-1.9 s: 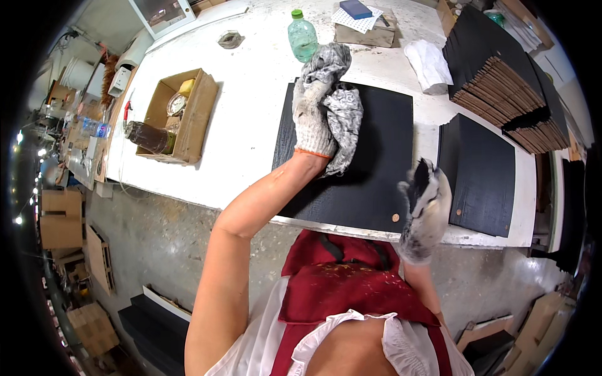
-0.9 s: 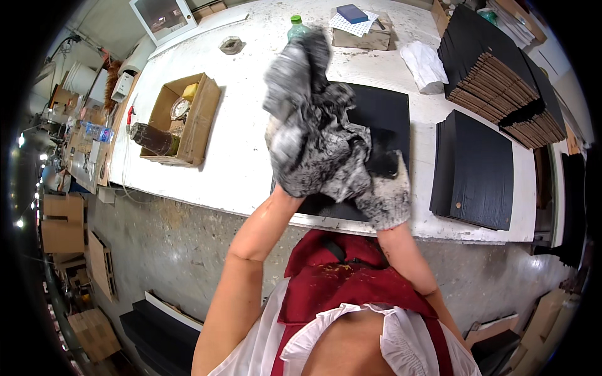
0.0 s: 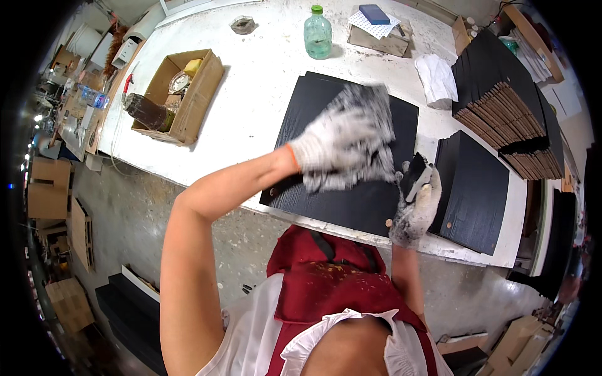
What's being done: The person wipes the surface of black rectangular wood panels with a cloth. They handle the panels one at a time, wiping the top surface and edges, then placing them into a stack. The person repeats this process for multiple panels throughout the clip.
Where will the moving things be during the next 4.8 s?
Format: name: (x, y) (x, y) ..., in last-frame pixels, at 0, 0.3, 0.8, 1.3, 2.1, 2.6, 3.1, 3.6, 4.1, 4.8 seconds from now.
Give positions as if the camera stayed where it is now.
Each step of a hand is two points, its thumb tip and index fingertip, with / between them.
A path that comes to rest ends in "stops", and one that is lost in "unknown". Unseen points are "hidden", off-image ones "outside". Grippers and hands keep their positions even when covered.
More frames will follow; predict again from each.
stained grey-white cloth: (362, 141) (352, 96) (375, 196) (383, 189) (377, 199) (376, 197) (367, 203) (367, 202) (334, 125) (336, 133)
small black sanding block: (416, 176) (418, 181) (387, 154) (264, 200) (308, 75) (422, 109) (419, 111) (399, 233) (406, 238) (261, 202)
black wood panel: (340, 155) (340, 155) (336, 153) (344, 143) (334, 150) (339, 149) (346, 148) (348, 151) (345, 159) (344, 159)
left hand: (358, 155)/(372, 126) (353, 105)/(361, 88) (359, 230)/(379, 214) (360, 238)/(377, 224) (357, 239)/(381, 225) (352, 237)/(376, 222) (343, 237)/(366, 227) (343, 234)/(364, 227) (336, 126)/(340, 97) (339, 136)/(349, 103)
right hand: (423, 183)/(426, 164) (423, 190)/(435, 171) (386, 169)/(390, 139) (275, 214)/(262, 199) (301, 81)/(309, 71) (422, 117)/(418, 106) (416, 114)/(421, 104) (392, 244)/(400, 227) (399, 258)/(411, 236) (270, 228)/(261, 211)

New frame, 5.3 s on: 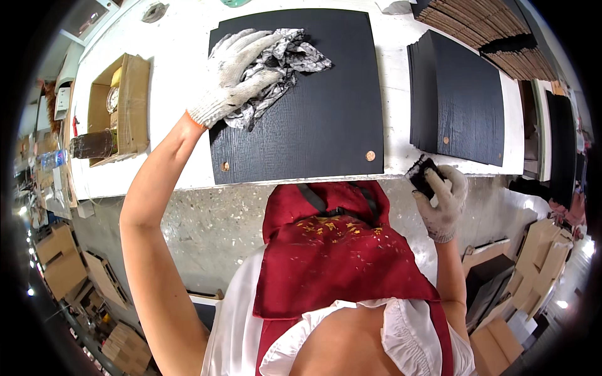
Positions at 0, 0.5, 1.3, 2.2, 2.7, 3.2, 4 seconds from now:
small black sanding block: (424, 178) (388, 154) (389, 155) (404, 149) (227, 162) (228, 171) (406, 131)
black wood panel: (297, 97) (296, 99) hidden (287, 99) (287, 105) (282, 105) (282, 99)
right hand: (414, 192)/(421, 172) (383, 175)/(386, 150) (385, 173)/(387, 148) (400, 165)/(407, 142) (238, 183)/(224, 162) (239, 189)/(226, 171) (412, 154)/(413, 127)

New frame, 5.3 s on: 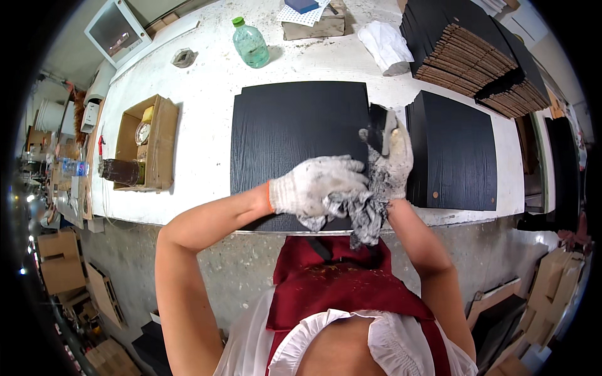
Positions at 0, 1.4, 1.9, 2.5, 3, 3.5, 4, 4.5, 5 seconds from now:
stained grey-white cloth: (357, 207) (342, 67) (266, 67) (231, 86) (234, 98) (197, 117) (239, 175) (245, 194) (243, 192)
small black sanding block: (381, 127) (315, 183) (318, 173) (319, 166) (318, 166) (311, 171) (313, 167) (363, 147) (377, 161)
black wood panel: (301, 150) (303, 142) (296, 134) (294, 134) (292, 140) (280, 141) (280, 143) (289, 139) (295, 151)
left hand: (341, 215)/(367, 192) (350, 75)/(337, 54) (272, 68)/(258, 57) (240, 88)/(224, 84) (244, 111)/(225, 100) (206, 121)/(202, 114) (250, 199)/(234, 172) (257, 213)/(245, 193) (261, 216)/(245, 192)
right hand: (392, 130)/(386, 116) (320, 195)/(310, 173) (325, 185)/(317, 163) (327, 177)/(317, 157) (327, 180)/(317, 157) (317, 184)/(310, 162) (321, 179)/(313, 157) (367, 151)/(368, 132) (380, 161)/(387, 142)

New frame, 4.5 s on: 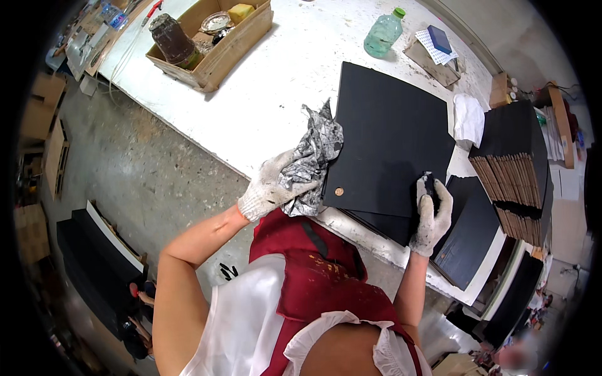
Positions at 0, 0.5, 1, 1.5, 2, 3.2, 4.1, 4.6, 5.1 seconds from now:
stained grey-white cloth: (313, 158) (313, 154) (319, 159) (382, 106) (331, 182) (367, 271) (382, 254) (382, 252) (287, 142)
small black sanding block: (428, 190) (430, 207) (423, 199) (415, 202) (418, 202) (427, 196) (369, 90) (451, 138) (433, 189)
black wood panel: (388, 143) (388, 156) (392, 161) (380, 159) (379, 154) (355, 146) (355, 157) (361, 159) (398, 165)
left hand: (317, 184)/(310, 155) (319, 189)/(311, 155) (304, 204)/(312, 164) (373, 120)/(384, 91) (310, 202)/(344, 163) (353, 260)/(372, 241) (370, 248)/(382, 236) (365, 249)/(383, 235) (275, 133)/(288, 121)
right hand: (430, 195)/(437, 182) (440, 211)/(441, 198) (417, 212)/(431, 196) (414, 210)/(429, 191) (421, 211)/(436, 194) (438, 197)/(443, 179) (366, 99)/(371, 84) (451, 135)/(460, 125) (428, 190)/(448, 184)

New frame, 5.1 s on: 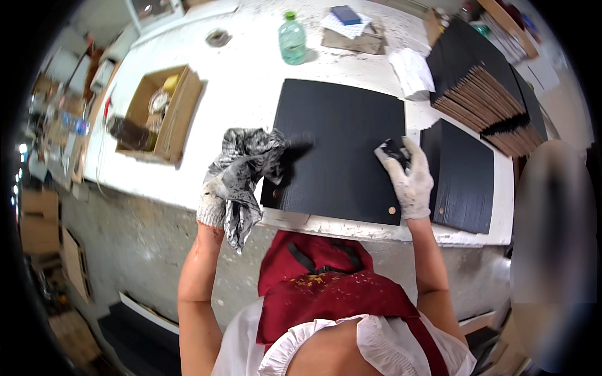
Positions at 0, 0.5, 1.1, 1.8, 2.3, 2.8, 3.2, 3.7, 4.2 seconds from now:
stained grey-white cloth: (245, 177) (220, 172) (416, 179) (444, 188) (448, 185) (440, 236) (446, 238) (392, 176) (358, 123)
small black sanding block: (393, 153) (361, 163) (487, 193) (494, 185) (499, 186) (500, 211) (497, 208) (510, 215) (406, 162)
black wood panel: (339, 150) (314, 154) (441, 180) (455, 177) (460, 176) (462, 177) (458, 173) (465, 174) (465, 174)
left hand: (232, 174)/(239, 159) (217, 172)/(228, 160) (421, 154)/(430, 161) (447, 186)/(439, 185) (448, 177)/(439, 167) (441, 237)/(433, 223) (444, 240)/(429, 225) (390, 176)/(403, 137) (351, 137)/(368, 116)
right hand: (386, 157)/(407, 141) (348, 169)/(376, 149) (497, 192)/(493, 182) (502, 180)/(502, 178) (506, 184)/(501, 178) (507, 213)/(502, 204) (506, 215)/(499, 207) (518, 224)/(515, 209) (408, 165)/(420, 160)

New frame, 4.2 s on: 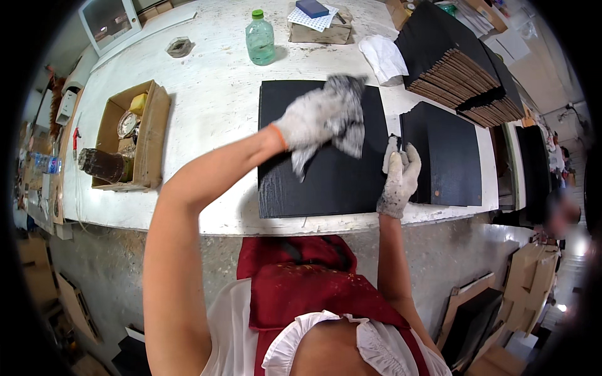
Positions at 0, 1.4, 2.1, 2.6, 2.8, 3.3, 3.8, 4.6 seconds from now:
stained grey-white cloth: (340, 118) (300, 126) (372, 193) (383, 178) (382, 176) (384, 189) (384, 177) (381, 193)
small black sanding block: (394, 150) (406, 160) (412, 163) (256, 206) (258, 196) (270, 95) (253, 204) (278, 75)
black wood panel: (322, 152) (322, 152) (319, 145) (334, 134) (329, 133) (327, 149) (331, 136) (319, 149)
left hand: (335, 133)/(350, 109) (288, 136)/(307, 116) (352, 222)/(375, 206) (367, 214)/(377, 200) (371, 217)/(380, 204) (370, 227)/(388, 208) (375, 215)/(386, 199) (364, 226)/(385, 211)
right hand: (397, 153)/(407, 146) (413, 163)/(418, 153) (431, 165)/(424, 142) (268, 221)/(250, 201) (264, 195)/(255, 175) (267, 111)/(274, 95) (266, 216)/(251, 196) (268, 76)/(278, 70)

